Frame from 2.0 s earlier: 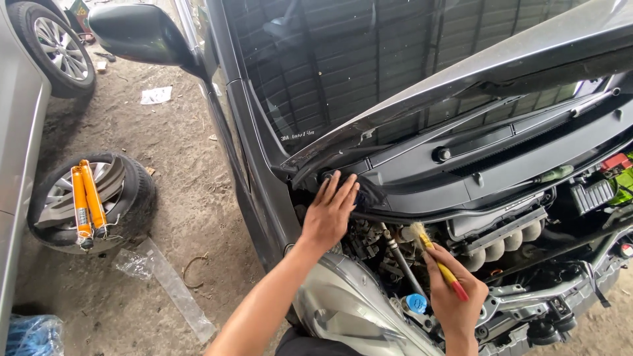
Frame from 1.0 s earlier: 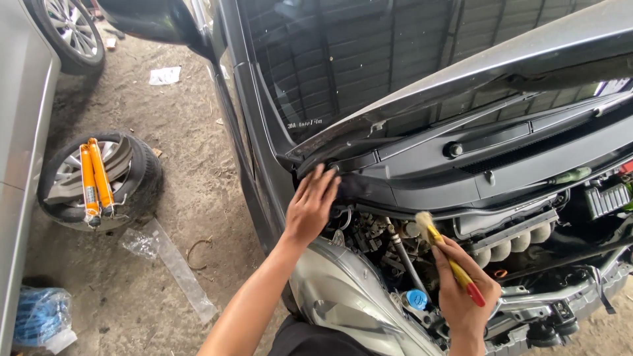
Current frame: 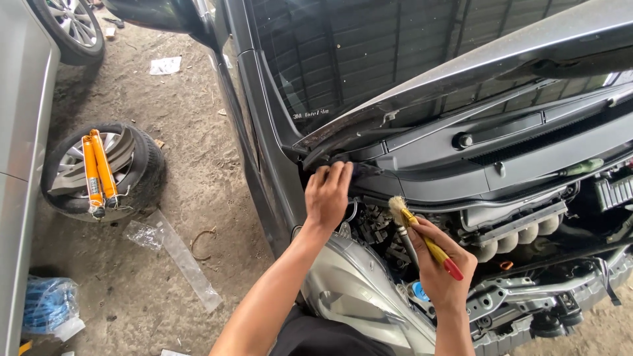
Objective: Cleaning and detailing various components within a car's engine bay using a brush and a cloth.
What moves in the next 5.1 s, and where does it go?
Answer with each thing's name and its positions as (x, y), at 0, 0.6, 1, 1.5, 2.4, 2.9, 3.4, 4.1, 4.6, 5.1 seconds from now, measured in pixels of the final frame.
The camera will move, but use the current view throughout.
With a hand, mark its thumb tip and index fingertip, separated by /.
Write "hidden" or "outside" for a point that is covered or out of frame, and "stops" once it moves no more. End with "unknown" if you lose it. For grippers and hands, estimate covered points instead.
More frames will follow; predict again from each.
yellow paintbrush with red tip: (425, 238) (464, 250) (453, 249) (429, 239) (329, 204) (337, 222) (337, 209) (331, 201) (341, 207) (348, 215)
dark cloth: (351, 171) (382, 182) (366, 180) (336, 204) (303, 220) stops
left hand: (341, 171)/(348, 164) (374, 191)/(374, 188) (343, 185)/(356, 180) (327, 195)/(335, 184) (285, 194)/(283, 181) stops
right hand: (410, 234)/(414, 225) (448, 244)/(456, 236) (437, 243)/(441, 234) (414, 234)/(419, 224) (326, 205)/(321, 206) (335, 225)/(324, 218) (330, 213)/(325, 202) (322, 200)/(318, 200) (333, 207)/(330, 207) (339, 208)/(338, 210)

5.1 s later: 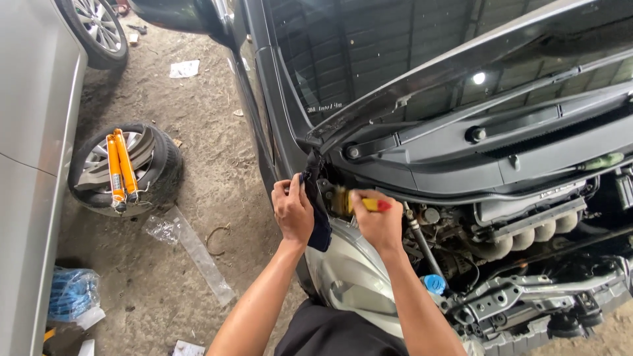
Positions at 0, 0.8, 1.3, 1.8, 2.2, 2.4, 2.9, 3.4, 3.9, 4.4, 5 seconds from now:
yellow paintbrush with red tip: (360, 204) (405, 222) (411, 221) (420, 223) (406, 222) (414, 224) (417, 225) (422, 225) (417, 224) (410, 227) (405, 226)
dark cloth: (318, 211) (337, 192) (338, 198) (332, 204) (331, 189) (328, 197) (330, 195) (332, 203) (328, 194) (337, 199) (339, 213)
left hand: (300, 184)/(298, 176) (336, 201)/(339, 198) (335, 202)/(333, 209) (317, 211)/(318, 206) (336, 195)/(331, 195) (331, 189)/(323, 189) (341, 199)/(326, 202) (344, 198)/(325, 184) (342, 190)/(330, 173) (344, 205)/(333, 185) (362, 237)/(354, 219)
right hand: (351, 197)/(351, 199) (394, 210)/(394, 205) (402, 207)/(401, 204) (410, 210)/(411, 206) (396, 211)/(396, 208) (405, 211)/(405, 208) (407, 214)/(407, 210) (413, 213)/(413, 208) (407, 211)/(407, 207) (400, 216)/(400, 212) (397, 214)/(397, 213)

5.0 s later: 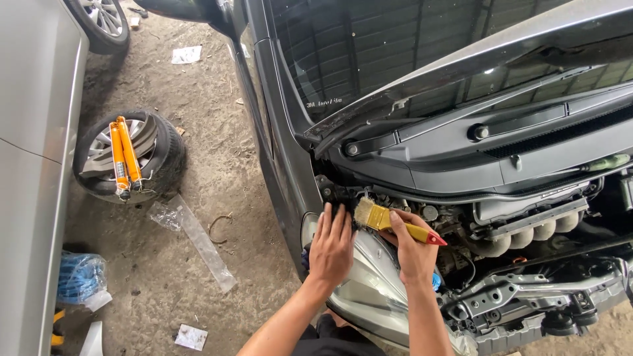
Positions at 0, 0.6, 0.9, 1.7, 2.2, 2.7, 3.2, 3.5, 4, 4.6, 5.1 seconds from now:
yellow paintbrush with red tip: (399, 223) (428, 285) (449, 334) (555, 252) (425, 224) (427, 230) (428, 227) (430, 241) (430, 241) (435, 242) (431, 238)
dark cloth: (334, 208) (347, 288) (372, 275) (392, 269) (383, 255) (388, 261) (372, 241) (373, 241) stops
left hand: (357, 232)/(350, 214) (393, 283)/(393, 276) (393, 284)/(397, 265) (403, 272)/(389, 253) (393, 267)/(369, 254) (398, 273)/(378, 253) (378, 253)/(357, 237) (381, 248)/(361, 230) (387, 248)/(368, 229) stops
right hand: (391, 212)/(392, 210) (420, 274)/(417, 268) (444, 322)/(441, 313) (550, 246)/(547, 242) (423, 236)/(411, 222) (423, 236)/(416, 234) (427, 228)/(417, 228) (426, 242)/(416, 240) (425, 242)/(414, 238) (433, 242)/(425, 235) (430, 234)/(424, 233)

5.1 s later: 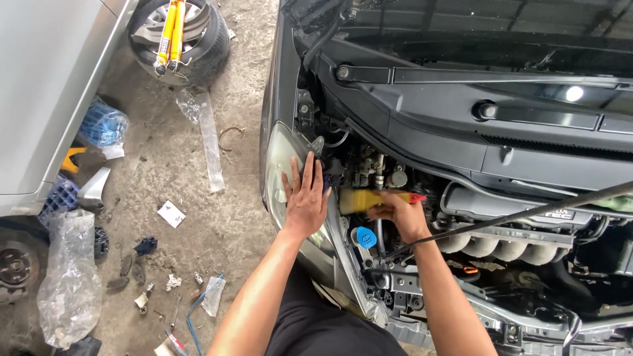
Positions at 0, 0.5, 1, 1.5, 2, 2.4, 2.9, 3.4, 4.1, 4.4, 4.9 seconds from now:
yellow paintbrush with red tip: (381, 200) (381, 204) (382, 210) (382, 210) (378, 195) (386, 206) (422, 246) (457, 274) (455, 268) (457, 275) (454, 270)
dark cloth: (326, 177) (326, 178) (325, 179) (327, 178) (329, 178) (325, 191) (320, 200) (322, 206) (312, 200) (321, 203) (322, 196)
left hand: (330, 188)/(320, 161) (330, 191)/(320, 164) (330, 190)/(320, 163) (330, 188)/(321, 161) (331, 191)/(325, 164) (338, 196)/(338, 174) (377, 217)/(356, 211) (373, 228)/(356, 221) (361, 224)/(349, 218) (365, 223)/(355, 218) (358, 217)/(357, 209)
right hand: (381, 195)/(377, 193) (380, 201)/(375, 195) (385, 204)/(384, 200) (379, 205)/(381, 202) (378, 190)/(375, 186) (385, 203)/(379, 200) (425, 245)/(420, 240) (461, 272)/(454, 263) (458, 265)/(451, 256) (460, 273)/(454, 264) (456, 268)/(450, 260)

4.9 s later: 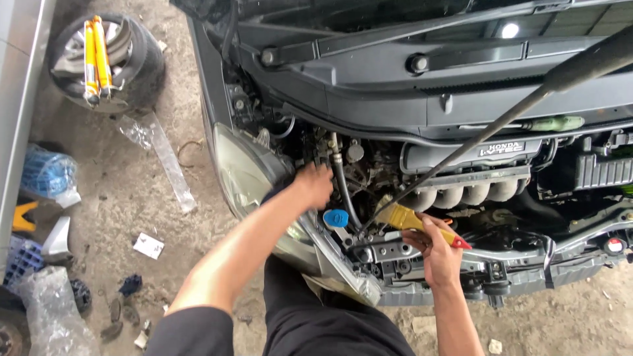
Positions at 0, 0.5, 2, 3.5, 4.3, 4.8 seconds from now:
yellow paintbrush with red tip: (423, 223) (426, 233) (358, 168) (352, 155) (348, 158) (358, 181)
left hand: (325, 198)/(323, 190) (321, 179)/(322, 181) (311, 192)/(306, 170) (308, 201)/(308, 176) (312, 200)/(309, 174) (312, 198)/(309, 170)
right hand: (424, 221)/(418, 215) (429, 231)/(424, 224) (353, 175)/(349, 162) (340, 157)/(346, 158) (344, 159)/(341, 154) (358, 183)/(352, 179)

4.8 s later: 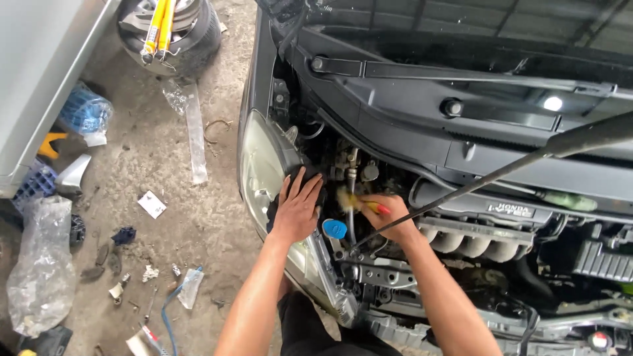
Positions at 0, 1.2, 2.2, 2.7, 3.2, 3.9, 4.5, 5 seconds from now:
yellow paintbrush with red tip: (363, 205) (404, 234) (435, 246) (427, 240) (437, 251) (442, 256) (454, 267) (470, 220)
dark cloth: (300, 188) (359, 181) (351, 188) (343, 213) (350, 213) (352, 208) (353, 208) (325, 228)
left hand: (316, 207)/(321, 181) (359, 189)/(360, 181) (356, 199)/(358, 186) (360, 199)/(351, 197) (360, 211)/(350, 205) (360, 209)/(348, 214) (355, 218)/(354, 209) (325, 248)/(330, 231)
right hand: (362, 206)/(357, 201) (396, 236)/(397, 230) (433, 249)/(430, 241) (422, 242)/(418, 233) (432, 247)/(430, 241) (439, 256)/(436, 246) (450, 269)/(445, 259) (467, 215)/(473, 216)

